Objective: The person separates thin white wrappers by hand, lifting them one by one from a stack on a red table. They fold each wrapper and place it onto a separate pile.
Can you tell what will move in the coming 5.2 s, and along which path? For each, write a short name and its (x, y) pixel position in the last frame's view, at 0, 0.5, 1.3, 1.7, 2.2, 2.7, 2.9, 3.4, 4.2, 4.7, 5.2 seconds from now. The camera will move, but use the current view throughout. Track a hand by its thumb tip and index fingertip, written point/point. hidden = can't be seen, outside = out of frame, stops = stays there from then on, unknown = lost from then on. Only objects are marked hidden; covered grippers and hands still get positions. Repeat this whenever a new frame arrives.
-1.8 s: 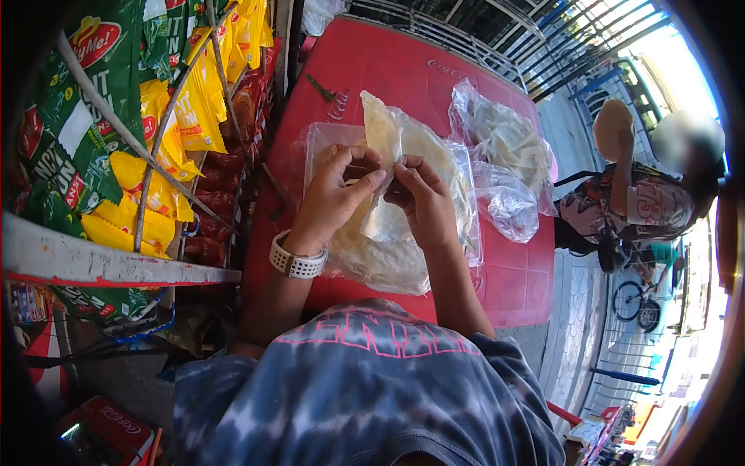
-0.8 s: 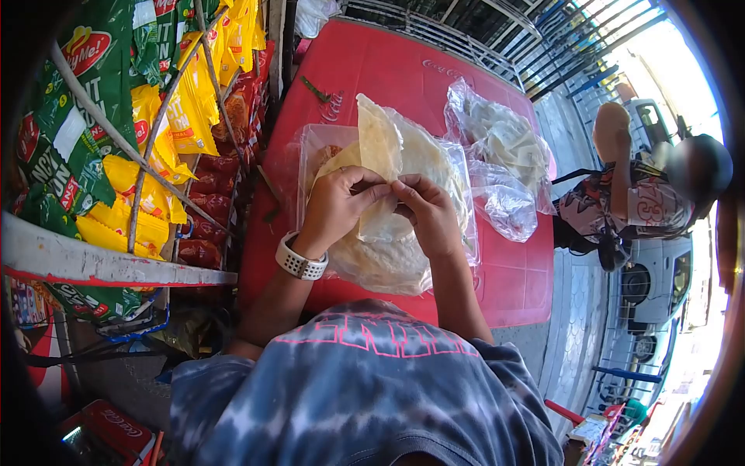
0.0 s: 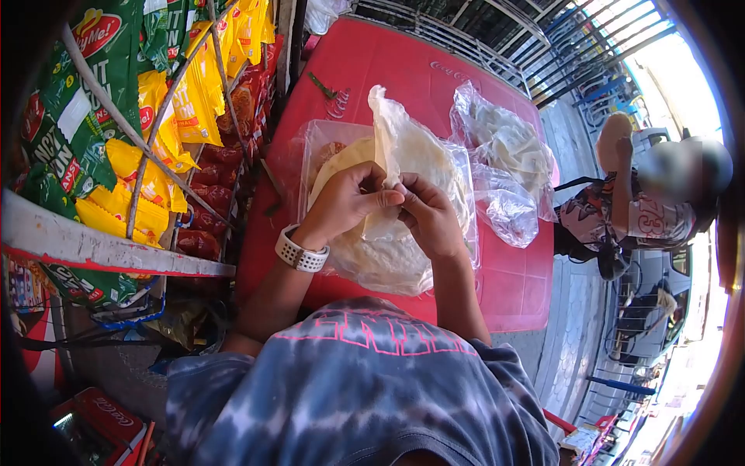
thin white round wrapper: (390, 151) (397, 165) (392, 156) (374, 168) (386, 159) (390, 181) (379, 179) (391, 194) (390, 185) (398, 181) (404, 177)
left hand: (396, 190)/(390, 187) (379, 185)/(383, 184) (376, 176)/(372, 164) (349, 162)/(344, 151) (387, 173)/(368, 135) (344, 167)/(330, 157) (379, 172)/(359, 137) (387, 163)/(374, 144) (362, 156)/(358, 141) (386, 157)/(379, 145) (358, 133)/(358, 143)
right hand: (404, 183)/(392, 181) (424, 169)/(416, 167) (374, 162)/(374, 156) (391, 170)/(398, 162) (402, 154)/(389, 147) (446, 146)/(440, 144) (418, 155)/(414, 139) (401, 165)/(412, 146) (412, 160)/(417, 146) (419, 164)/(411, 149) (450, 146)/(438, 145)

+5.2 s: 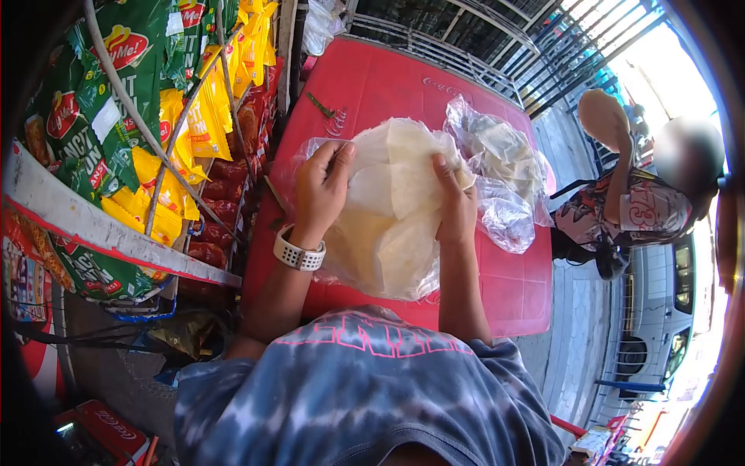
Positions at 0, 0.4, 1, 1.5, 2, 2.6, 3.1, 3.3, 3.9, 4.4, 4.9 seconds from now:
thin white round wrapper: (398, 186) (400, 189) (409, 209) (407, 220) (403, 219) (397, 223) (394, 228) (395, 212) (395, 214) (388, 205) (403, 197)
left hand: (355, 147)/(355, 157) (396, 175)/(381, 142) (408, 190)/(415, 166) (404, 187)/(415, 170) (405, 175)/(404, 164) (409, 200)/(395, 174) (387, 195)/(376, 180) (369, 156)/(356, 154) (387, 188)/(374, 160) (393, 200)/(384, 196) (370, 186)/(359, 181)
right hand: (439, 155)/(429, 156) (427, 162)/(417, 154) (433, 206)/(419, 166) (417, 210)/(409, 177) (423, 213)/(410, 175) (411, 188)/(406, 174) (401, 215)/(407, 186) (422, 191)/(426, 178) (419, 201)/(413, 187) (392, 198)/(394, 186) (458, 159)/(444, 157)

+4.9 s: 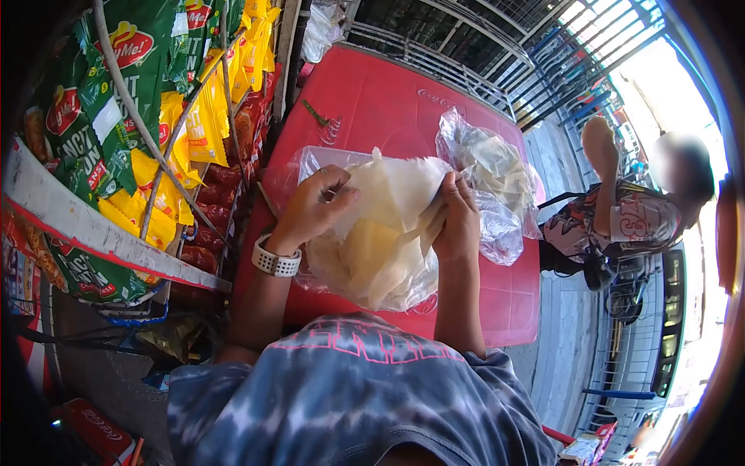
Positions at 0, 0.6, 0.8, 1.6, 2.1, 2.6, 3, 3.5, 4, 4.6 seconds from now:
thin white round wrapper: (396, 210) (408, 213) (422, 213) (495, 219) (560, 203) (447, 243) (482, 231) (393, 233) (464, 202) (499, 167)
thin white round wrapper: hidden (372, 240) (372, 223) (368, 184) (355, 201) stops
left hand: (363, 198)/(352, 191) (383, 186)/(371, 180) (371, 188)/(363, 177) (322, 158)/(330, 166) (327, 176)/(306, 135) (405, 203)/(414, 192) (400, 178)/(396, 166) (347, 154)/(339, 156) (332, 167)/(330, 170) (322, 167)/(325, 168)
right hand: (451, 173)/(437, 171) (446, 180)/(444, 179) (476, 181)/(463, 172) (571, 216)/(567, 217) (547, 185)/(539, 178) (444, 235)/(448, 203) (515, 217)/(522, 186) (456, 215)/(424, 203) (498, 183)/(480, 166) (495, 195)/(490, 191)

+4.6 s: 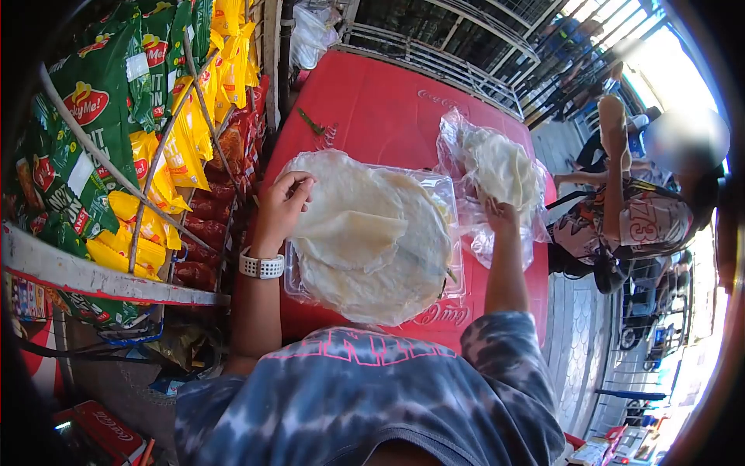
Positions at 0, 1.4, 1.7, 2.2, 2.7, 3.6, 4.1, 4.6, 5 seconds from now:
thin white round wrapper: (503, 169) (501, 184) stops
thin white round wrapper: (346, 212) (348, 212) (360, 217) (357, 217) (367, 227) (353, 225) (348, 229) (362, 237) (349, 236)
left hand: (310, 182)/(314, 182) (327, 216)/(326, 204) (357, 234)/(354, 212) (362, 230)/(355, 220) (346, 218)/(348, 201) (351, 229)/(335, 225) (364, 239)/(343, 231) (345, 229)/(328, 214) (348, 227)/(334, 220)
right hand: (500, 198)/(495, 194) (378, 220)/(369, 217) (387, 213)/(366, 216) (386, 217)/(369, 216) (401, 212)/(391, 211) (367, 226)/(376, 212) (361, 231)/(362, 215) (394, 212)/(400, 205) (353, 246)/(365, 202)

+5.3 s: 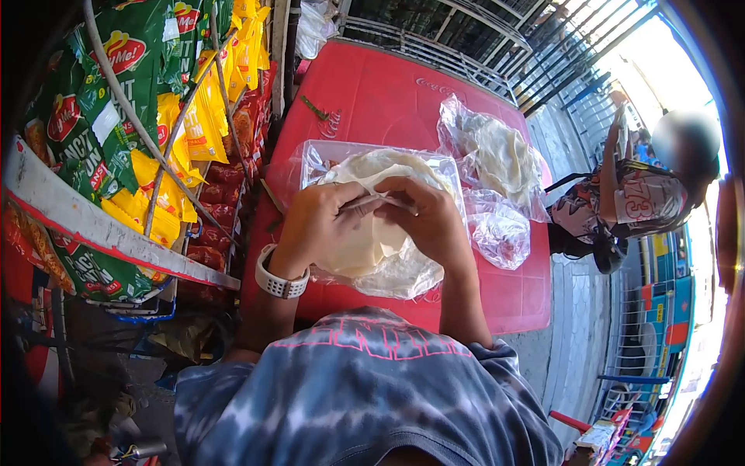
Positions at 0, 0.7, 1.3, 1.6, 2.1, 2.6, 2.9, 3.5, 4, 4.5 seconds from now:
thin white round wrapper: (367, 221) (361, 220) (368, 221) (383, 204) (380, 219) (384, 216) (387, 223) (385, 218) (382, 216) (384, 212)
left hand: (370, 201)/(363, 201) (370, 199)/(350, 194) (376, 201)/(363, 196) (350, 180)/(336, 179) (382, 201)/(366, 200) (403, 220)/(381, 177) (398, 218)/(378, 205) (372, 183)/(364, 172) (364, 175)/(346, 182) (381, 193)/(375, 178)
right hand: (380, 213)/(384, 189) (366, 210)/(378, 184) (386, 198)/(390, 184) (424, 178)/(425, 169) (403, 195)/(401, 179) (402, 193)/(400, 181) (393, 207)/(397, 182) (407, 192)/(420, 178) (425, 192)/(432, 186) (391, 200)/(395, 191)

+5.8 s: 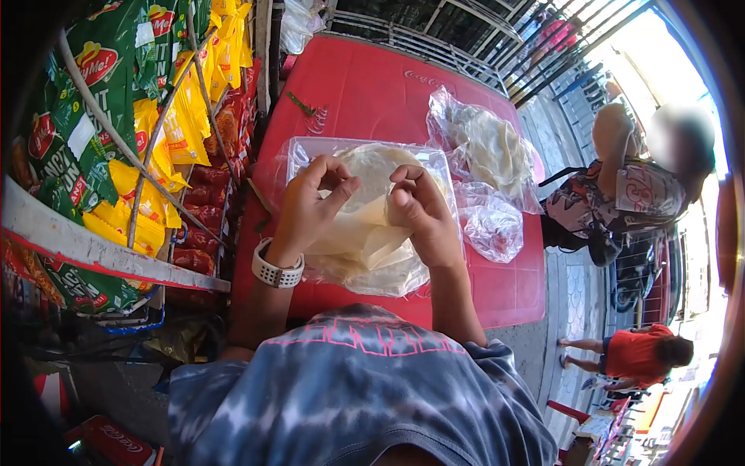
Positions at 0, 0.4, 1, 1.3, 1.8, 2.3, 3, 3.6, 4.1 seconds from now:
thin white round wrapper: (367, 231) (384, 221) (374, 218) (376, 209) (376, 210) (393, 204) (411, 181) (411, 236) (407, 229)
left hand: (360, 186)/(348, 179) (382, 211)/(376, 207) (377, 198)/(358, 195) (360, 178)/(347, 180) (341, 174)/(331, 172) (322, 188)/(331, 171) (390, 229)/(390, 166) (397, 244)/(406, 198) (366, 230)/(376, 194)
right hand: (392, 195)/(393, 183) (397, 190)/(400, 182) (396, 192)/(392, 192) (418, 184)/(409, 175) (419, 183)/(415, 184) (478, 180)/(468, 187) (423, 197)/(427, 163) (461, 235)/(447, 182) (439, 266)/(437, 204)

